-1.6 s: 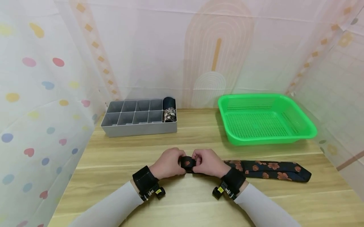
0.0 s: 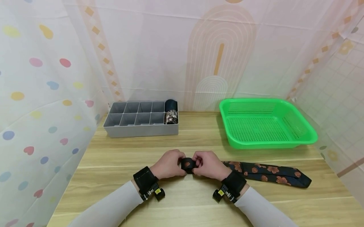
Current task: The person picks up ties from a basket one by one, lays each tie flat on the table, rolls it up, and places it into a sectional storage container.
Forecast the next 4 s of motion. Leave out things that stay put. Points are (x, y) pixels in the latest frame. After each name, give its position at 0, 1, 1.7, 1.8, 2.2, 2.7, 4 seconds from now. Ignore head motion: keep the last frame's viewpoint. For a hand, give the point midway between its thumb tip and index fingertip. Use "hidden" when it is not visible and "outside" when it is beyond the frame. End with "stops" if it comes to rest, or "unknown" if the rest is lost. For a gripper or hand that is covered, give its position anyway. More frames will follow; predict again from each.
dark tie with orange flowers: (249, 170) (248, 170) (241, 169) (240, 168) (240, 168) (240, 168) (232, 167)

